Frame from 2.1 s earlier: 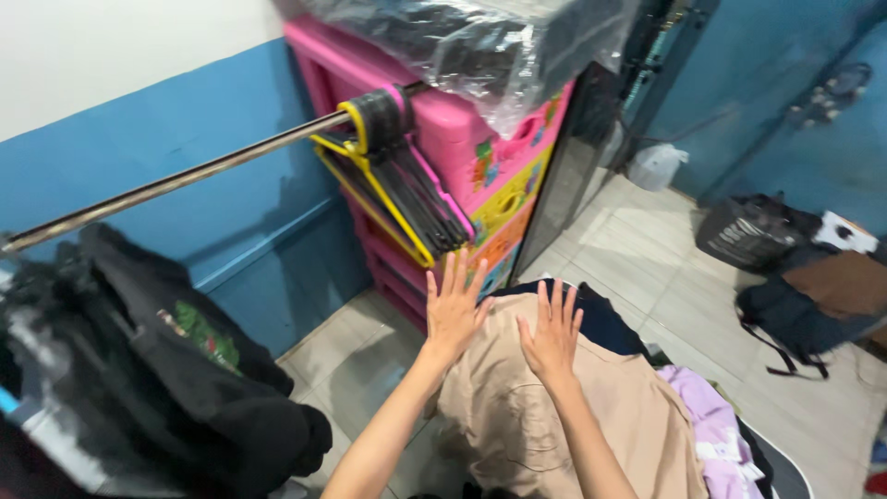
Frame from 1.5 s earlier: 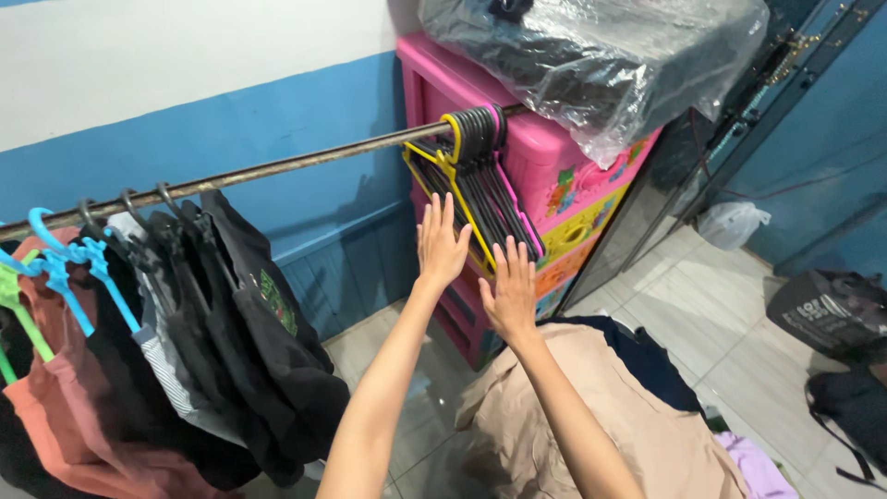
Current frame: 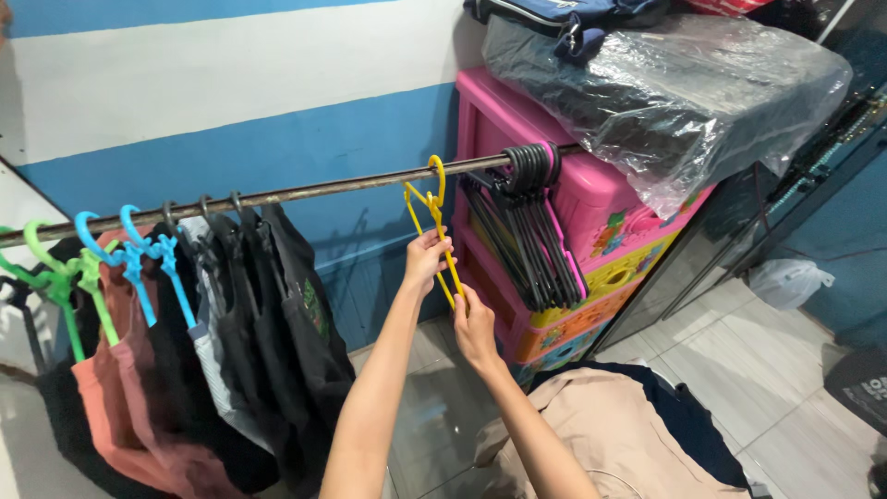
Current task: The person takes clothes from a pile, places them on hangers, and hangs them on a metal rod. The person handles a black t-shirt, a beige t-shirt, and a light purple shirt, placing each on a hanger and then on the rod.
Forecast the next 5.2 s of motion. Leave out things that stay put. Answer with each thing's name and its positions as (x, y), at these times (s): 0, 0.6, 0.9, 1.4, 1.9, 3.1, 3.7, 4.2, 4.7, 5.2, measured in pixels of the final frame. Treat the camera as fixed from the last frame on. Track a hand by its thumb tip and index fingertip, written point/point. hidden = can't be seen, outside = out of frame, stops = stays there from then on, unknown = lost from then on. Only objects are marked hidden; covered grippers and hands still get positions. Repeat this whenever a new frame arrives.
yellow plastic hanger: (435, 216) (433, 213) (452, 229) (504, 294) (596, 376) (665, 412) (611, 389) (618, 391) (696, 377) (708, 385)
beige t-shirt: (603, 441) (603, 441) (603, 441) (603, 441) (603, 441) (603, 441) outside outside outside outside
left hand: (449, 240)/(447, 229) (448, 240)/(446, 228) (469, 259)/(467, 245) (524, 323)/(532, 313) (561, 372)/(571, 367) (578, 397)/(562, 393) (527, 390)/(512, 389) (535, 388)/(519, 388) (598, 344)/(585, 334) (611, 340)/(597, 331)
right hand: (458, 297)/(458, 288) (460, 298)/(460, 285) (485, 322)/(484, 308) (567, 393)/(559, 379) (679, 481)/(660, 465) outside (716, 484)/(724, 489) (712, 497)/(711, 494) outside/(740, 496) outside/(751, 491)

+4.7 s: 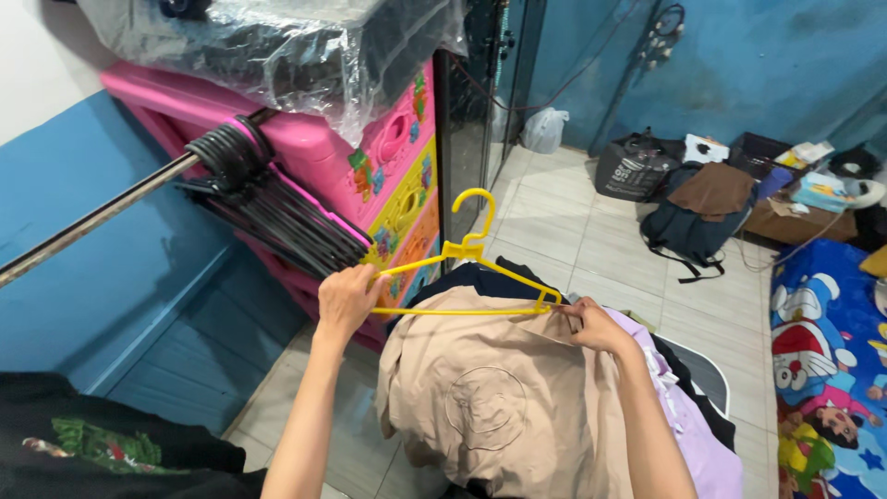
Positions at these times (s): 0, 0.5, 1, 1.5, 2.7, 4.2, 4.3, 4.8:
yellow plastic hanger: (463, 255) (471, 256) (510, 274) (534, 280) (547, 273) (547, 286) (543, 288) (516, 290)
beige t-shirt: (506, 395) (507, 398) (522, 399) (532, 398) (517, 397) (493, 393) (494, 394) (482, 410)
left hand: (388, 276)/(373, 276) (393, 267)/(379, 267) (441, 282)/(428, 282) (465, 288)/(455, 289) (468, 325)/(461, 320) (444, 296)/(438, 280) (445, 298)/(438, 302) (453, 312)/(437, 314)
right hand: (571, 341)/(557, 310) (570, 336)/(557, 303) (570, 328)/(550, 300) (556, 306)/(552, 292) (561, 290)/(555, 285) (560, 296)/(551, 287) (556, 297)/(549, 292) (529, 299)/(520, 290)

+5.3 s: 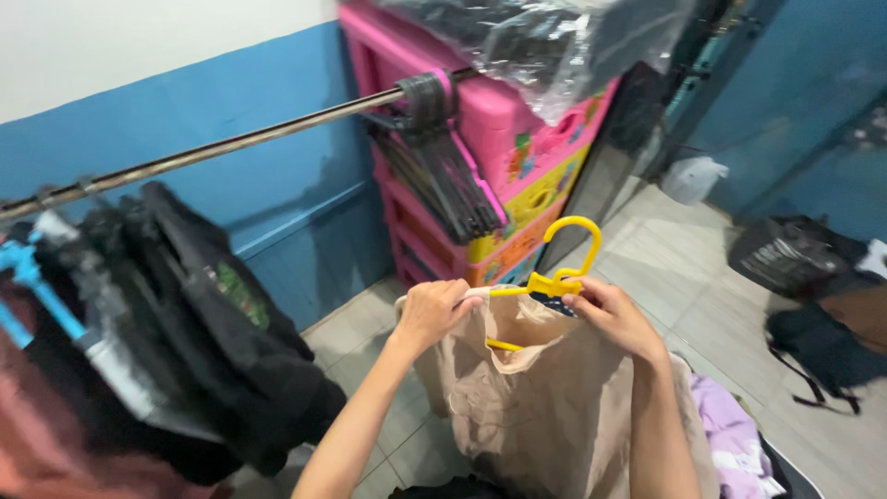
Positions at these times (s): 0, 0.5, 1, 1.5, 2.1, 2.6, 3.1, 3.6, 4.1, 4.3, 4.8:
yellow plastic hanger: (552, 288) (426, 262) (334, 249) (255, 240) (269, 237) (332, 231) (396, 218) (497, 170) (529, 166) (517, 165) (460, 185)
beige t-shirt: (547, 402) (451, 374) (377, 364) (337, 318) (352, 307) (367, 325) (394, 314) (441, 282) (447, 273) (447, 270) (440, 283)
left hand: (479, 301)/(459, 298) (360, 296)/(341, 297) (278, 296)/(258, 308) (206, 302)/(193, 311) (217, 294)/(203, 300) (274, 278)/(260, 283) (334, 258)/(320, 262) (349, 270)/(336, 264) (297, 275)/(296, 269) (299, 269)/(300, 258) (408, 218)/(396, 194)
right hand: (568, 300)/(558, 285) (446, 268)/(433, 253) (398, 247)/(389, 224) (463, 283)/(456, 281) (531, 240)/(532, 236) (557, 214)/(551, 207) (453, 226)/(455, 214) (543, 196)/(541, 184) (570, 195)/(570, 184) (558, 196)/(557, 184) (514, 205)/(514, 193)

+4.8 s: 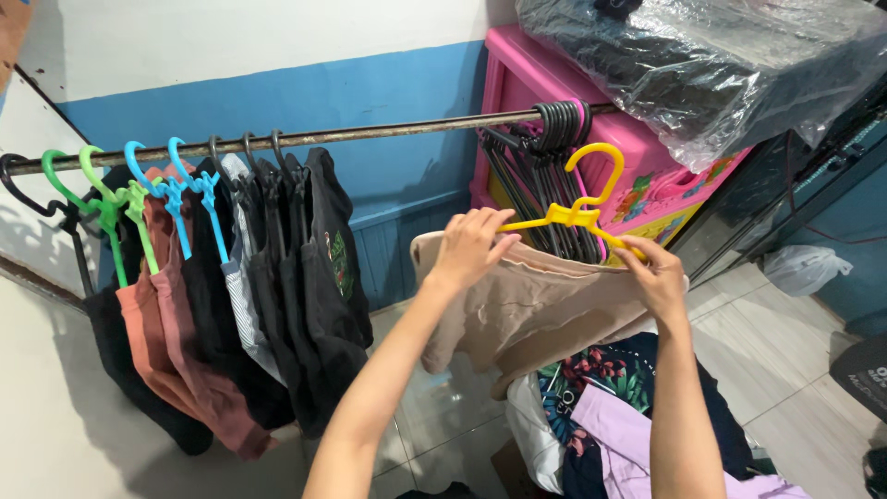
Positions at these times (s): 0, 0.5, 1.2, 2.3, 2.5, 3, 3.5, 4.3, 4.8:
yellow plastic hanger: (572, 219) (523, 213) (472, 213) (353, 188) (342, 178) (322, 180) (316, 186) (315, 188) (309, 188)
beige t-shirt: (527, 308) (489, 303) (456, 325) (361, 345) (359, 349) (355, 315) (344, 317) (347, 308) (342, 292)
left hand: (517, 239)/(511, 213) (487, 214)/(475, 211) (475, 232)/(462, 217) (371, 202)/(375, 197) (362, 194)/(366, 193) (327, 208)/(323, 196) (325, 232)/(296, 199) (318, 237)/(294, 207) (318, 241)/(294, 211)
right hand: (620, 251)/(622, 238) (599, 285)/(602, 263) (533, 326)/(528, 316) (374, 290)/(376, 262) (365, 278)/(366, 252) (354, 271)/(356, 245) (347, 275)/(349, 249) (341, 280)/(345, 253) (336, 283)/(337, 255)

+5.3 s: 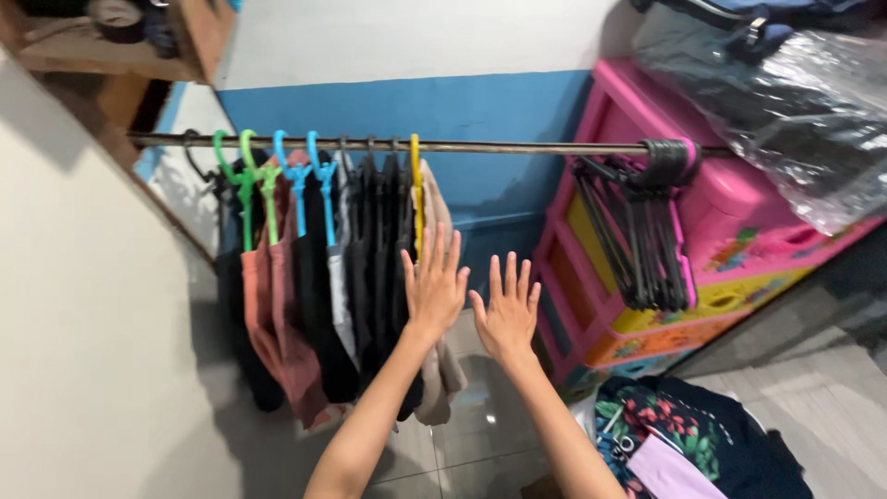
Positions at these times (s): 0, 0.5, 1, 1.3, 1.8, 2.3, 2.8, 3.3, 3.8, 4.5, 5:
light purple shirt: (672, 471) (672, 471) (672, 471) (672, 471) (672, 471) (672, 471) outside outside outside outside outside
left hand: (466, 271)/(454, 232) (595, 348)/(598, 304) (698, 439)/(716, 396) outside/(780, 464) outside outside outside outside (711, 440)/(705, 439) (691, 437)/(745, 446) (670, 432)/(678, 428)
right hand: (472, 294)/(496, 258) (602, 352)/(646, 324) (710, 445)/(772, 435) outside outside outside outside outside outside outside outside

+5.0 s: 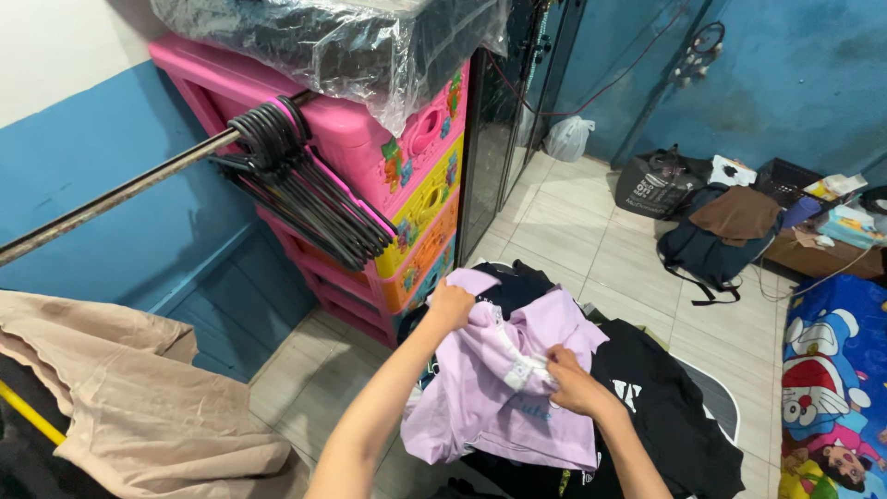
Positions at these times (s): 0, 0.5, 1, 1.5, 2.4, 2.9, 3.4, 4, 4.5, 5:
light purple shirt: (506, 374) (507, 384) (515, 371) (524, 396) (507, 376) (490, 372) stops
black plastic hanger: hidden hidden hidden hidden hidden hidden hidden (274, 178) (275, 177) (247, 189)
left hand: (460, 316)/(463, 308) (438, 368)/(441, 345) (434, 317)/(430, 308) (399, 314)/(396, 311) (416, 297)/(411, 293) (446, 295)/(438, 269) (399, 291)/(387, 255) (291, 201)/(266, 188) (297, 186)/(286, 180) (266, 205)/(259, 197)
right hand: (554, 394)/(549, 374) (590, 375)/(589, 355) (665, 320)/(661, 309) (694, 354)/(685, 349) (581, 318)/(583, 317) (550, 303)/(564, 278) (431, 300)/(441, 252) (330, 257)/(327, 219) (321, 240)/(319, 212) (298, 252)/(290, 233)

